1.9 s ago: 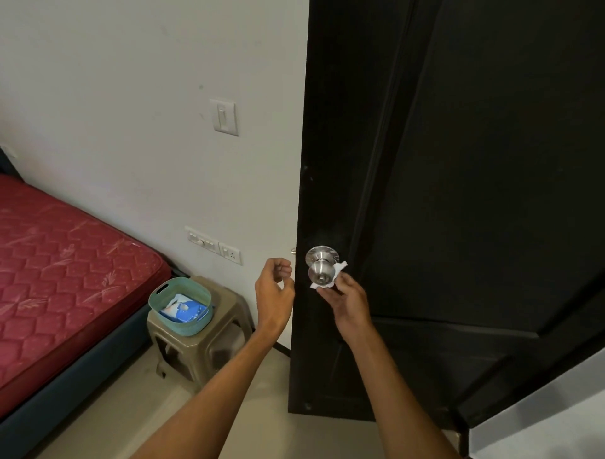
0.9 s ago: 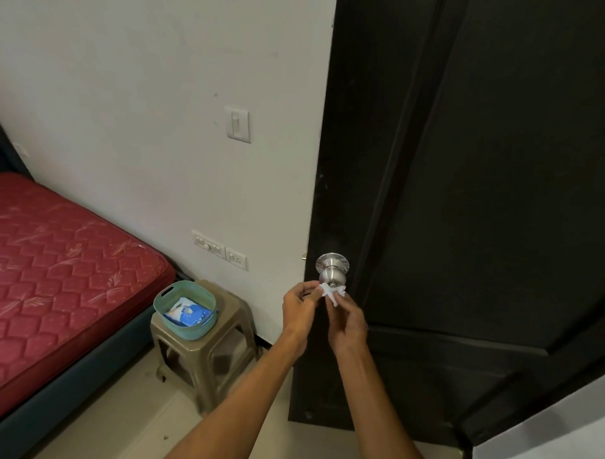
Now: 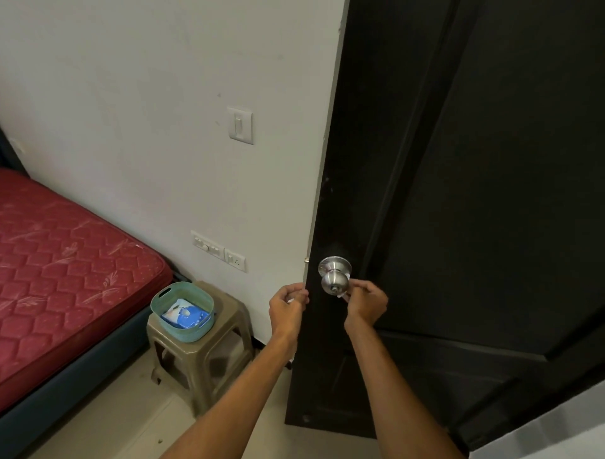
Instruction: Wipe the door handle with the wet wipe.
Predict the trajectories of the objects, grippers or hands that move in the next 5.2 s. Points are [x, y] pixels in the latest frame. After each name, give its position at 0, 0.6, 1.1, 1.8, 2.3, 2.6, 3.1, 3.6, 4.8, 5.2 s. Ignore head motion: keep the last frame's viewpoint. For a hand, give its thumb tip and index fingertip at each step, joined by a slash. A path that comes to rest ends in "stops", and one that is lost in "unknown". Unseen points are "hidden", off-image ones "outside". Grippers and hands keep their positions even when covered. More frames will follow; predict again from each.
white wet wipe: [346, 293] [318, 278] [340, 257] [346, 273] [332, 285] [321, 267] [332, 258] [331, 268] [346, 262] [323, 265]
left hand: [303, 293]/[304, 287] [318, 282]/[320, 279] [336, 256]/[332, 253] [306, 275]/[308, 267] [321, 277]/[323, 281] [323, 265]/[321, 261] [332, 256]/[331, 253] [309, 262]/[312, 252] [305, 286]/[308, 280] [309, 283]/[310, 278]
right hand: [352, 289]/[349, 279] [331, 298]/[333, 290] [358, 270]/[358, 262] [348, 282]/[351, 277] [337, 290]/[336, 288] [354, 294]/[355, 287] [358, 268]/[358, 261] [327, 264]/[336, 260] [352, 267]/[355, 259] [338, 256]/[337, 253]

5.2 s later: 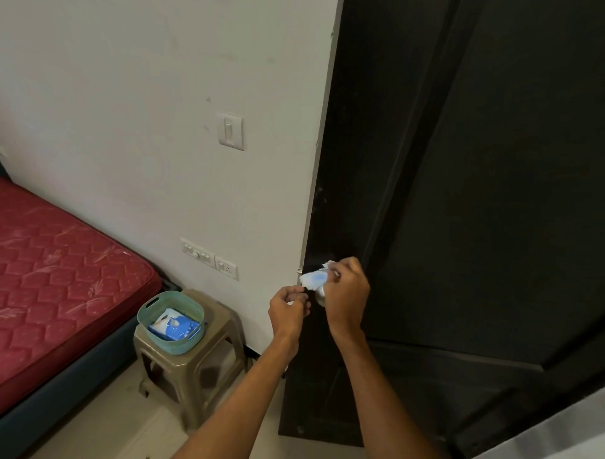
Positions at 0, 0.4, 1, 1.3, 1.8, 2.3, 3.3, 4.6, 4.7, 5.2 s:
white wet wipe: [317, 277] [347, 298] [313, 281] [320, 273] [329, 278] [341, 283] [318, 279] [320, 278] [331, 278] [342, 291]
left hand: [301, 296]/[303, 291] [306, 308]/[310, 302] [313, 288]/[311, 283] [320, 270]/[316, 266] [329, 272]/[332, 263] [295, 288]/[295, 281] [316, 282]/[315, 277] [292, 284]/[293, 277] [289, 285]/[290, 278] [307, 299]/[308, 292]
right hand: [332, 268]/[331, 265] [334, 304]/[337, 297] [326, 310]/[327, 305] [348, 301]/[350, 295] [335, 271]/[335, 264] [346, 296]/[347, 286] [339, 301]/[340, 294] [330, 271]/[331, 263] [342, 276]/[343, 270] [347, 301]/[348, 290]

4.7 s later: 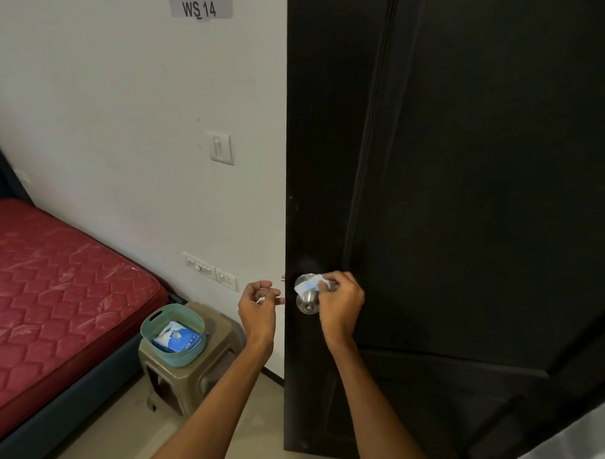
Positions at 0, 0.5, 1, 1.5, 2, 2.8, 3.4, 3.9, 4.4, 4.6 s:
white wet wipe: [311, 284] [325, 297] [326, 299] [293, 312] [315, 287] [315, 278] [324, 291] [314, 316] [297, 280] [293, 290]
left hand: [270, 292]/[271, 286] [290, 306]/[291, 299] [287, 307]/[290, 300] [293, 309]/[295, 309] [304, 281]/[302, 278] [271, 288]/[280, 283] [297, 310]/[304, 307] [304, 317]/[311, 311] [294, 284]/[292, 281] [290, 293]/[290, 290]
right hand: [323, 282]/[323, 276] [331, 307]/[330, 296] [331, 304]/[329, 295] [297, 319]/[300, 313] [341, 312]/[338, 299] [314, 275]/[315, 271] [328, 295]/[332, 288] [318, 316]/[316, 308] [325, 315]/[324, 308] [332, 309]/[330, 301]

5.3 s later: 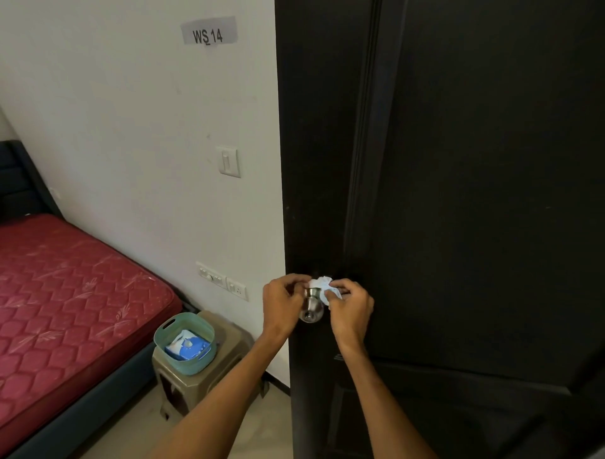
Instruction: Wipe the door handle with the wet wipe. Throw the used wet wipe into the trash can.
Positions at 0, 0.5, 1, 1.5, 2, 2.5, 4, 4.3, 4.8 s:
white wet wipe: [325, 289] [321, 317] [295, 306] [312, 294] [309, 306] [296, 320] hidden hidden hidden
left hand: [299, 283]/[309, 278] [295, 321]/[305, 322] [293, 302]/[293, 300] [318, 291]/[319, 285] [274, 313]/[276, 302] [279, 329]/[282, 317] unknown
right hand: [327, 293]/[329, 284] [324, 327]/[321, 317] [327, 327]/[325, 321] [324, 290]/[322, 284] [305, 325]/[305, 312] [295, 327]/[305, 314] unknown

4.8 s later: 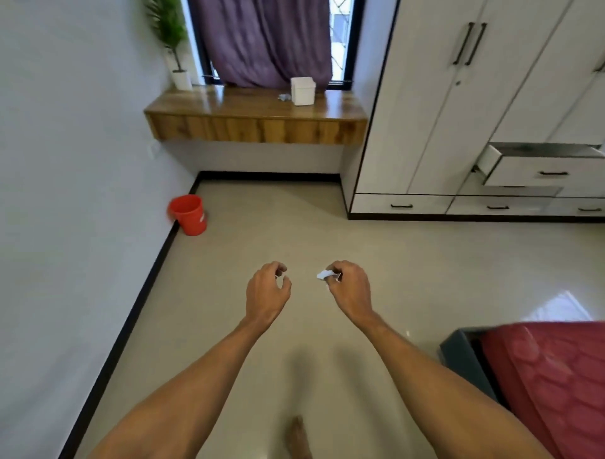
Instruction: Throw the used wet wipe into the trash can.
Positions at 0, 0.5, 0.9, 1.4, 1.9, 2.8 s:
white wet wipe: [327, 275] [266, 184] [233, 145] [196, 140] [182, 169] [177, 177]
left hand: [285, 280]/[285, 272] [242, 196]/[240, 191] [215, 154]/[213, 151] [186, 145]/[183, 144] [177, 171]/[172, 171] [175, 179]/[164, 178]
right hand: [328, 278]/[322, 280] [268, 187]/[262, 188] [235, 148]/[231, 149] [195, 140]/[196, 140] [184, 169]/[182, 170] [177, 176]/[174, 175]

